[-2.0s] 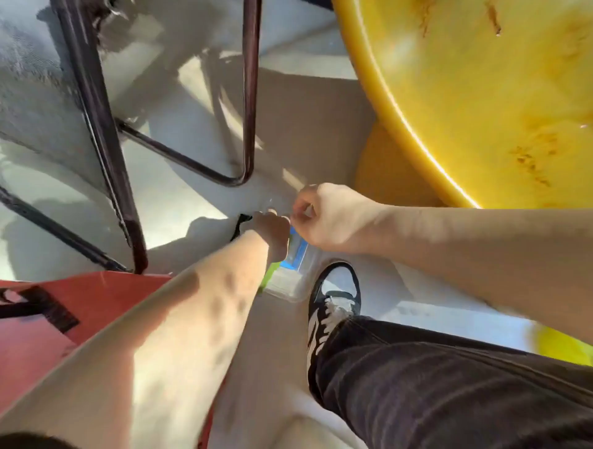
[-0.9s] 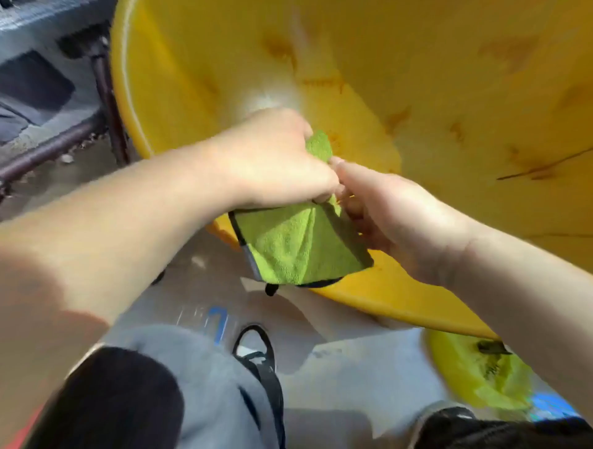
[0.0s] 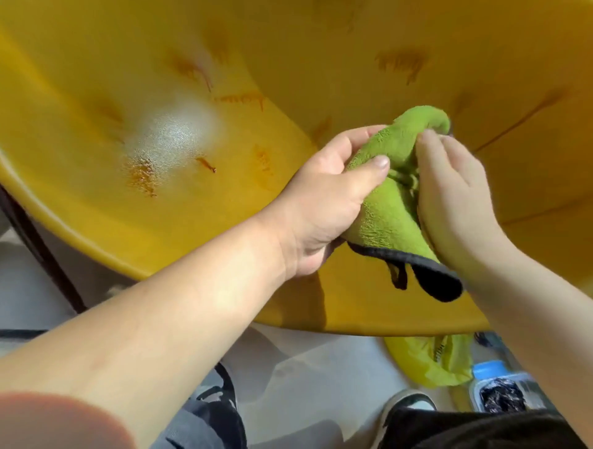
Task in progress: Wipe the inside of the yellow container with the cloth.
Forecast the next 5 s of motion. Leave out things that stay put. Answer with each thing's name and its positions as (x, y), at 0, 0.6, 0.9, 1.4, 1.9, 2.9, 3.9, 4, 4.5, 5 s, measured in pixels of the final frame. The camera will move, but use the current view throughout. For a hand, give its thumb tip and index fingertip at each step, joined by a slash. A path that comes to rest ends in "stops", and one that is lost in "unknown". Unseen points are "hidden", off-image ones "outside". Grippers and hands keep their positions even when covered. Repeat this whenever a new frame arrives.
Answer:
green cloth with black trim: (397, 199) (329, 254) (311, 228) (281, 218) (270, 273) (365, 254) (451, 238) (438, 265) (507, 237) (518, 240)
left hand: (380, 172)/(390, 149) (211, 271)/(199, 257) (219, 274)/(204, 249) (224, 268)/(205, 226) (213, 269)/(207, 229) (288, 270)/(292, 231) (375, 246)/(371, 221) (376, 245)/(380, 216) (404, 252)/(413, 224) (477, 234)/(482, 202)
right hand: (425, 132)/(396, 164) (273, 258)/(306, 225) (259, 238)/(287, 202) (255, 212)/(272, 212) (247, 273)/(274, 271) (335, 256)/(356, 246) (410, 241)/(431, 230) (403, 268)/(425, 262) (449, 247)/(467, 229) (517, 180)/(528, 169)

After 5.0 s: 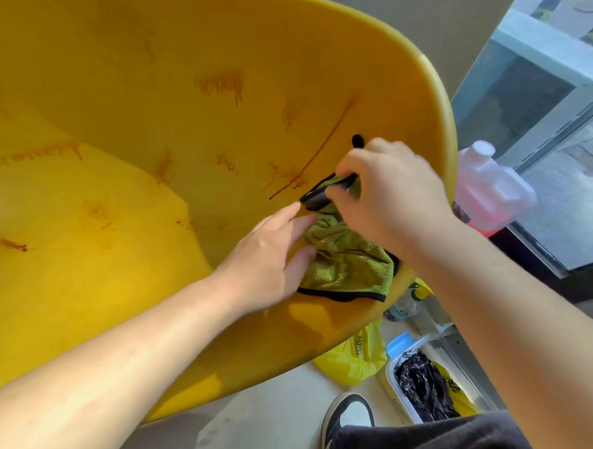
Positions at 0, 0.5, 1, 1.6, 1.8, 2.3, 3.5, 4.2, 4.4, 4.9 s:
green cloth with black trim: (347, 241) (367, 193) (303, 176) (278, 198) (304, 187) (286, 240) (224, 238) (121, 238) (74, 254) outside
left hand: (315, 245)/(316, 210) (366, 207)/(371, 165) (309, 194)/(298, 173) (286, 209)/(277, 193) (313, 193)/(310, 170) (273, 245)/(282, 224) (221, 250)/(231, 223) (82, 256)/(124, 226) (66, 280)/(98, 242) outside/(4, 265)
right hand: (326, 186)/(337, 172) (423, 122)/(453, 90) (424, 120)/(456, 85) (416, 152)/(471, 86) (414, 152)/(468, 88) (296, 209)/(295, 206) (264, 239)/(274, 230) (184, 239)/(189, 225) (130, 244)/(129, 228) (47, 264)/(38, 245)

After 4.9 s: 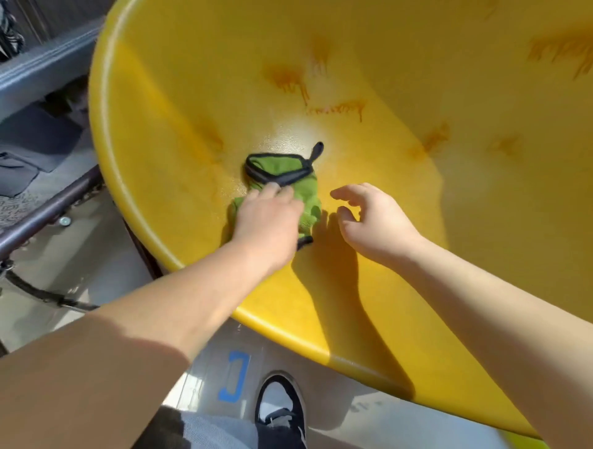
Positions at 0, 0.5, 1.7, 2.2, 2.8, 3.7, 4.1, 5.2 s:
green cloth with black trim: (278, 199) (278, 211) (197, 99) (289, 174) (322, 125) (352, 116) (379, 136) (522, 162)
left hand: (286, 228)/(301, 197) (216, 208)/(220, 191) (208, 200)/(222, 195) (243, 190)/(249, 191) (291, 177)/(278, 132) (298, 178)/(289, 144) (348, 181)/(323, 130) (420, 200)/(393, 135)
right hand: (340, 210)/(331, 189) (258, 228)/(279, 188) (191, 95)/(205, 82) (292, 166)/(287, 155) (329, 131)/(327, 110) (364, 108)/(347, 102) (392, 151)/(383, 131) (539, 183)/(511, 155)

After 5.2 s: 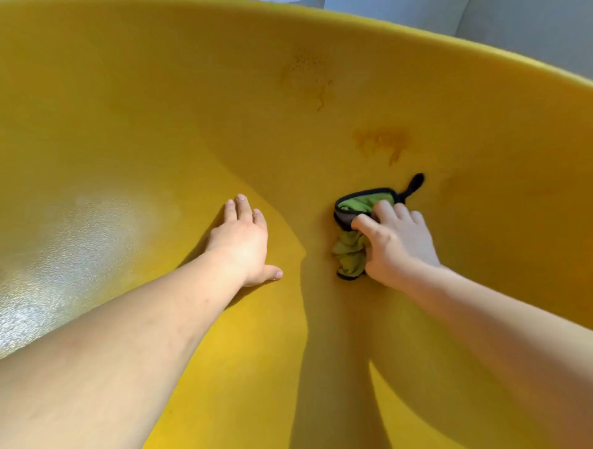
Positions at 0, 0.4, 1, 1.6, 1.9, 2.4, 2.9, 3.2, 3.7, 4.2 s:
green cloth with black trim: (363, 230) (448, 198) (455, 255) (432, 169) (466, 181) (440, 194) (353, 200) (323, 95) (293, 82) (239, 131)
left hand: (283, 272)/(253, 205) (335, 270)/(318, 215) (460, 271)/(456, 226) (408, 178)/(442, 134) (461, 183)/(494, 140) (412, 187)/(466, 170) (336, 188)/(390, 175) (301, 101)/(330, 66) (277, 79)/(306, 42) (243, 150)/(243, 109)
right hand: (378, 248)/(355, 223) (467, 200)/(438, 179) (574, 125)/outside (535, 118)/outside (535, 123)/outside (529, 120)/outside (406, 113)/(418, 44) (386, 58)/(412, 15) (370, 77)/(415, 23) (373, 81)/(413, 20)

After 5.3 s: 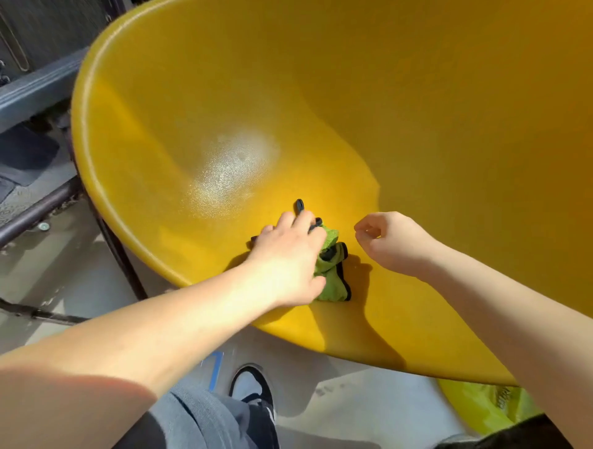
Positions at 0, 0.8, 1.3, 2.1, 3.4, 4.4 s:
green cloth with black trim: (320, 259) (324, 268) (320, 260) (231, 200) (549, 264) outside
left hand: (328, 277)/(320, 239) (309, 211)/(305, 190) (331, 279)/(334, 240) (236, 217)/(229, 198) (454, 291)/(436, 248) (426, 186)/(420, 128)
right hand: (361, 230)/(354, 233) (357, 215)/(377, 197) (362, 230)/(370, 222) (323, 242)/(332, 227) (504, 282)/(513, 249) outside

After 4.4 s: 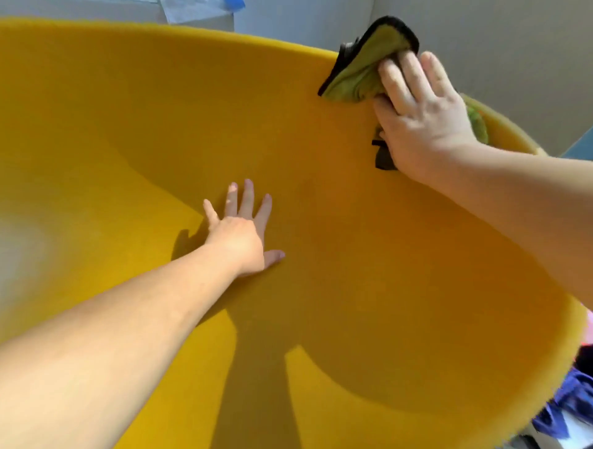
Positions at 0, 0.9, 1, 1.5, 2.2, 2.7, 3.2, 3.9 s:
green cloth with black trim: (394, 88) (316, 82) (279, 88) (17, 130) (134, 362) (209, 356) (232, 412) (186, 272)
left hand: (285, 251)/(269, 190) (207, 241)/(197, 180) (163, 240)/(144, 180) outside outside outside/(119, 433) (171, 376)/(156, 372) (156, 279)/(139, 212)
right hand: (394, 126)/(392, 90) (303, 117)/(299, 59) (266, 129)/(266, 73) outside (166, 372)/(134, 349) (189, 398)/(205, 353) (236, 367)/(254, 327) (201, 281)/(229, 257)

